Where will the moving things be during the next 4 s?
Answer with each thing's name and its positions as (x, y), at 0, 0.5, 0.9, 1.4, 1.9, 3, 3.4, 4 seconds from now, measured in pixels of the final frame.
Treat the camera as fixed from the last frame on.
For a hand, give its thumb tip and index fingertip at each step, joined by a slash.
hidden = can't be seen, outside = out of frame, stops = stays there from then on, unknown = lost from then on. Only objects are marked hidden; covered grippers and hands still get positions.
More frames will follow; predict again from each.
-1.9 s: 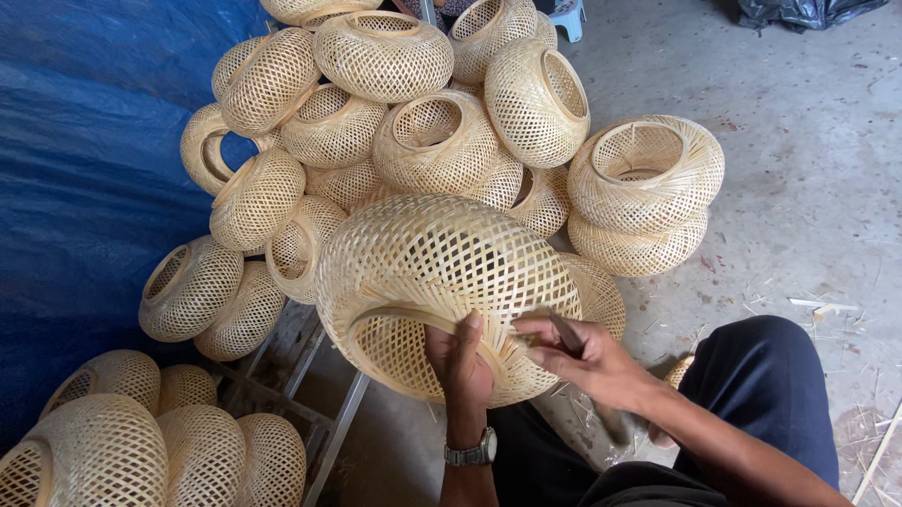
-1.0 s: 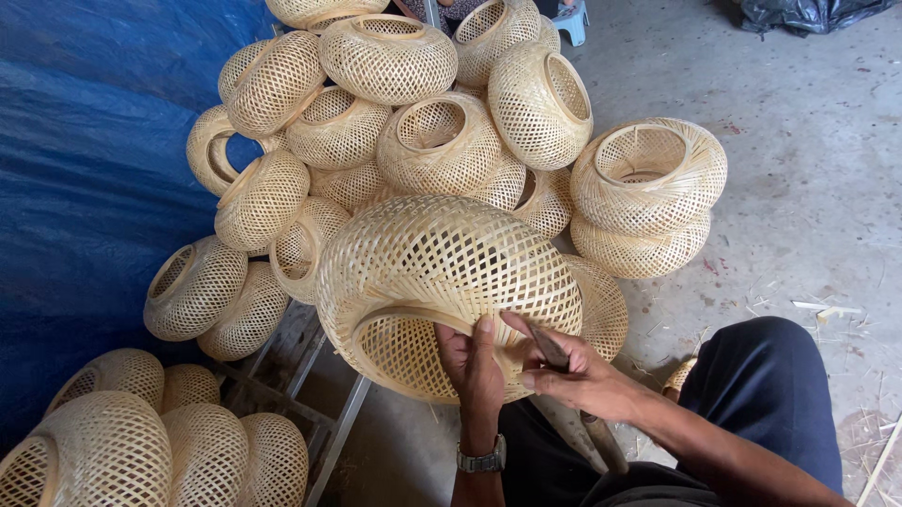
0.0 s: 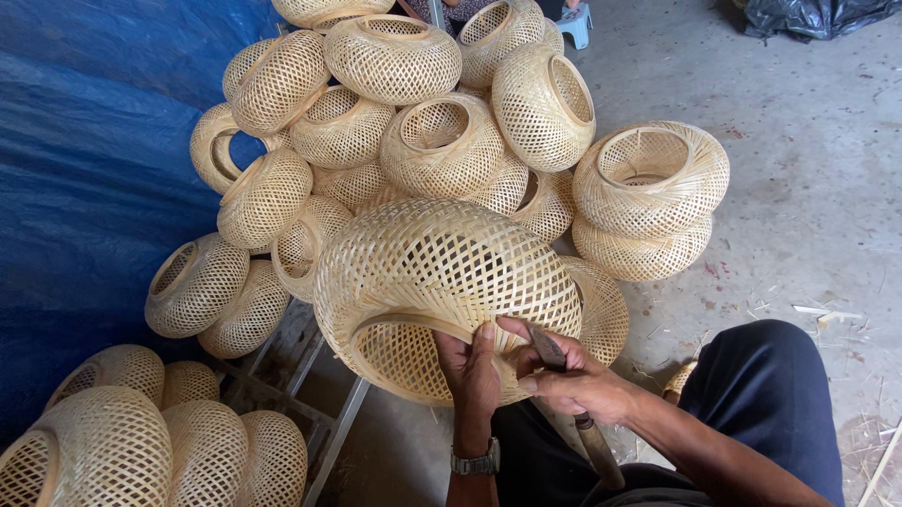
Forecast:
woven bamboo lampshade: (445, 303) (441, 301) (443, 303) (440, 304) (445, 302) (448, 300) (456, 302) (461, 287)
knife with wooden handle: (575, 406) (573, 402) (578, 393) (637, 339) (590, 304) (563, 282) (592, 274) (622, 277)
left hand: (486, 330)/(448, 297) (475, 324)/(455, 296) (482, 325)/(454, 299) (482, 328)/(444, 298) (480, 328)/(450, 297) (471, 321)/(451, 291) (420, 324)/(439, 297) (412, 253)/(418, 231)
right hand: (530, 390)/(506, 322) (531, 380)/(501, 319) (534, 373)/(506, 322) (543, 330)/(533, 273) (529, 347)/(506, 305) (507, 343)/(494, 316) (520, 288)/(524, 213) (547, 253)/(553, 209)

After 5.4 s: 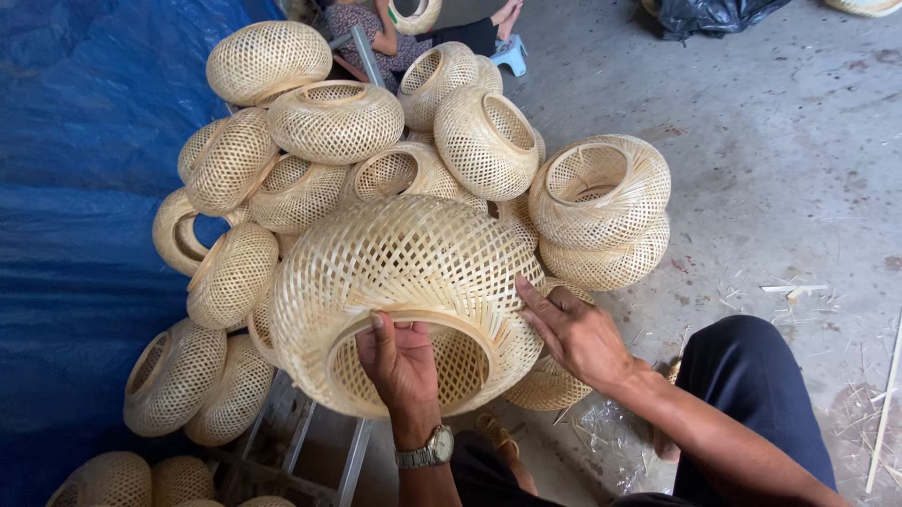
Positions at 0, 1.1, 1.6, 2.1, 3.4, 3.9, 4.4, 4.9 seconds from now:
woven bamboo lampshade: (409, 304) (410, 310) (405, 315) (400, 335) (436, 330) stops
knife with wooden handle: (592, 342) (597, 340) (574, 373) (610, 377) (603, 343) (600, 313) (610, 329) (618, 334)
left hand: (375, 319)/(383, 311) (388, 325)/(394, 311) (397, 318)/(395, 304) (394, 327)/(392, 316) (409, 311)/(413, 290) (471, 338)/(470, 318) (379, 350)/(388, 327) (421, 332)/(401, 304)
right hand: (525, 323)/(520, 283) (532, 325)/(526, 272) (510, 375)/(486, 341) (565, 318)/(554, 307) (526, 333)/(521, 267) (522, 324)/(518, 241) (535, 336)/(528, 250) (540, 327)/(540, 253)

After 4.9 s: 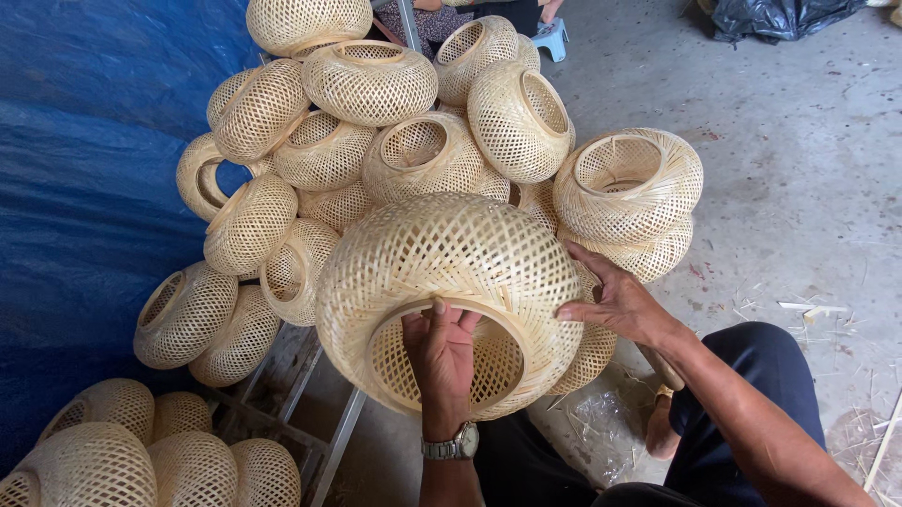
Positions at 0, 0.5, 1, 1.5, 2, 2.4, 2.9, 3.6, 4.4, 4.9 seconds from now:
woven bamboo lampshade: (450, 306) (444, 306) (443, 306) (440, 309) (451, 312) (455, 305) (455, 306) (467, 302) (467, 301) (468, 314)
knife with wooden handle: (637, 332) (590, 382) (577, 386) (581, 382) (607, 310) (616, 316) (619, 296) (588, 260) (600, 270) (713, 255)
left hand: (438, 303)/(421, 273) (428, 309)/(410, 286) (427, 312)/(411, 287) (420, 317)/(405, 294) (432, 325)/(403, 293) (477, 318)/(475, 301) (486, 321)/(481, 304) (500, 322)/(491, 304) (483, 318)/(480, 302) (489, 311)/(491, 299)
right hand: (558, 315)/(567, 241) (534, 363)/(515, 301) (526, 367)/(508, 300) (527, 366)/(510, 312) (541, 321)/(539, 265) (538, 332)/(533, 267) (547, 325)/(522, 286) (530, 328)/(507, 296) (529, 293)/(517, 270) (588, 285)/(567, 239)

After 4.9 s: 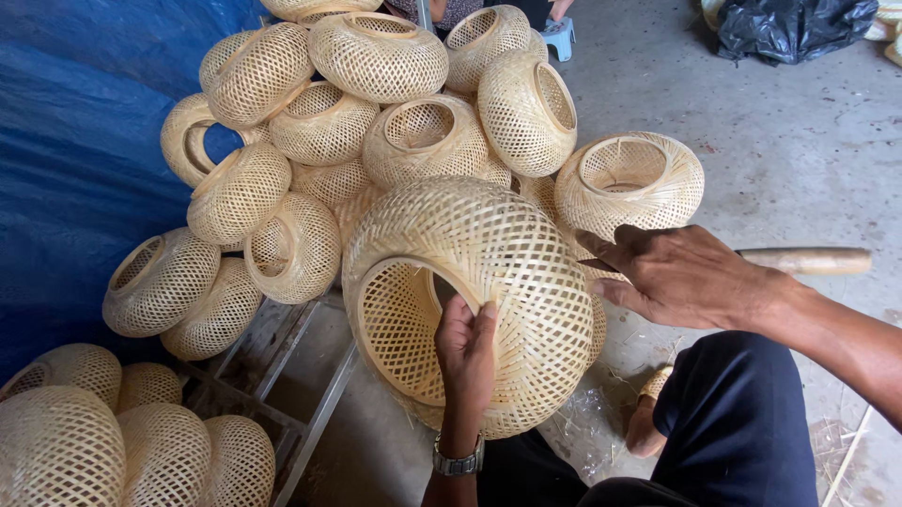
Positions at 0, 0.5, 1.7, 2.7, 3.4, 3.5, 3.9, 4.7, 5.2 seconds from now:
woven bamboo lampshade: (467, 306) (481, 300) (486, 303) (481, 303) (482, 303) (484, 304) (486, 307) (491, 310) (477, 310)
knife with wooden handle: (726, 262) (721, 272) (702, 290) (698, 282) (693, 288) (699, 289) (666, 226) (658, 225) (680, 241)
left hand: (489, 304)/(492, 293) (532, 320)/(526, 301) (539, 320)/(534, 295) (529, 317)/(528, 296) (531, 317)/(530, 294) (533, 318)/(530, 294) (537, 324)/(534, 301) (540, 329)/(538, 306) (520, 326)/(518, 309)
right hand: (596, 284)/(576, 236) (601, 318)/(595, 292) (616, 315)/(580, 295) (612, 316)/(590, 300) (606, 320)/(570, 290) (608, 321)/(584, 301) (578, 296)/(594, 296) (571, 327)/(592, 310) (583, 305)/(590, 308)

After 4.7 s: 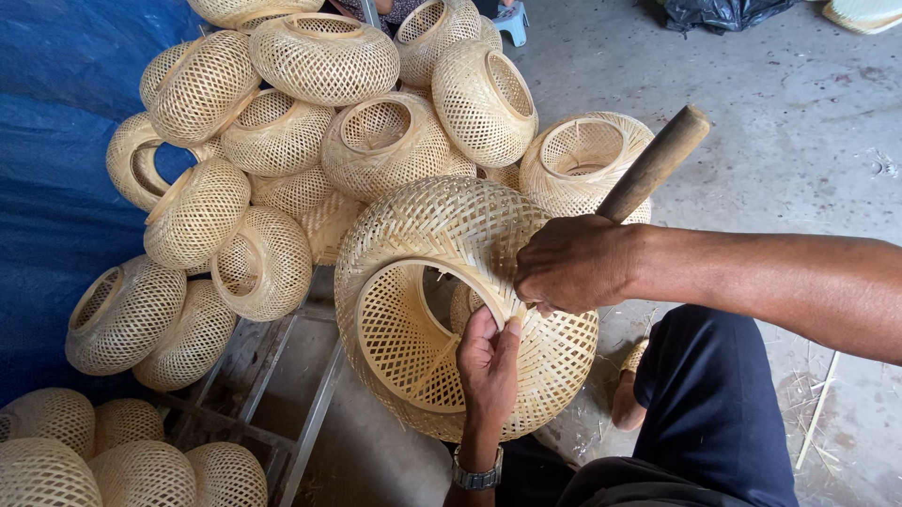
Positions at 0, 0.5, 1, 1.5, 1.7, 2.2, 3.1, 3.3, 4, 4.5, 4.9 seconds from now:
woven bamboo lampshade: (464, 308) (450, 310) (435, 313) (427, 318) stops
knife with wooden handle: (615, 208) (638, 222) (598, 291) (610, 319) (611, 318) (604, 315) (591, 327) (590, 321) (588, 291) (581, 298) (572, 309)
left hand: (514, 322)/(510, 300) (494, 322)/(491, 305) (475, 326)/(470, 316) (481, 342)/(472, 310) (484, 348)/(482, 317) (487, 342)/(482, 318) (494, 338)/(491, 324) (495, 337)/(493, 322) (494, 338)/(492, 316) stops
right hand: (541, 318)/(560, 299) (551, 295)/(559, 297) (537, 296)/(541, 242) (532, 317)/(533, 246) (535, 314)/(535, 244) (535, 314)/(534, 242) (540, 363)/(505, 336) (547, 354)/(507, 333) (550, 327)/(509, 324) (545, 334)/(503, 328) (526, 344)/(497, 324)

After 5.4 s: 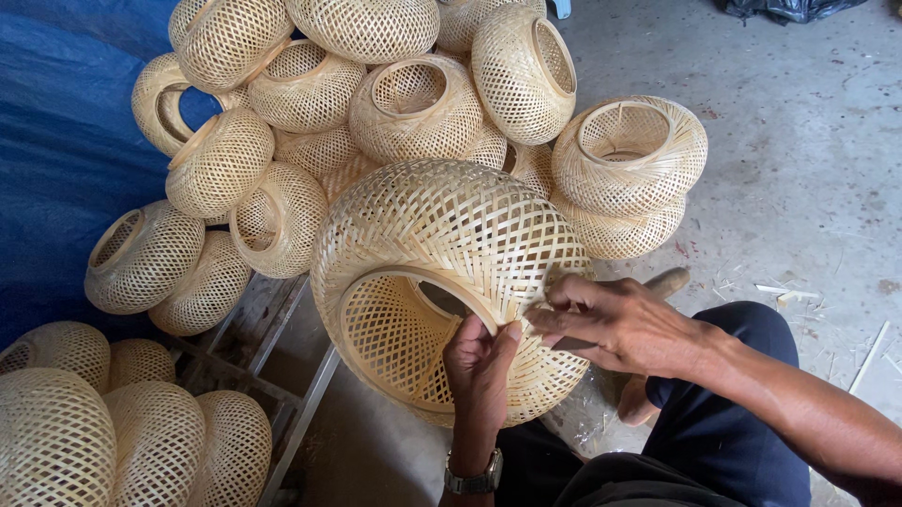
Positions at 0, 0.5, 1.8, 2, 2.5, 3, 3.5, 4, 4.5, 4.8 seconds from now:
woven bamboo lampshade: (451, 292) (452, 292) (438, 278) (413, 264) (400, 272) (418, 276) (450, 275) (459, 275) (464, 277) (447, 279)
knife with wooden handle: (620, 313) (623, 312) (651, 301) (654, 313) (641, 302) (641, 287) (642, 272) (647, 275) (652, 296) (648, 299)
left hand: (515, 325)/(512, 304) (507, 320)/(510, 305) (398, 258)/(410, 251) (398, 263)/(409, 259) (410, 274)/(422, 275) (432, 283)/(445, 284) (427, 285)/(441, 270) (375, 276)/(404, 238) (407, 268)/(410, 245) (400, 265)/(404, 242)
right hand: (563, 352)/(530, 325) (554, 324)/(536, 281) (603, 233)/(588, 212) (605, 241)/(584, 228) (572, 254)/(558, 233) (525, 274)/(531, 202) (540, 267)/(540, 185) (556, 266)/(556, 188) (571, 283)/(572, 206) (569, 280)/(573, 214)

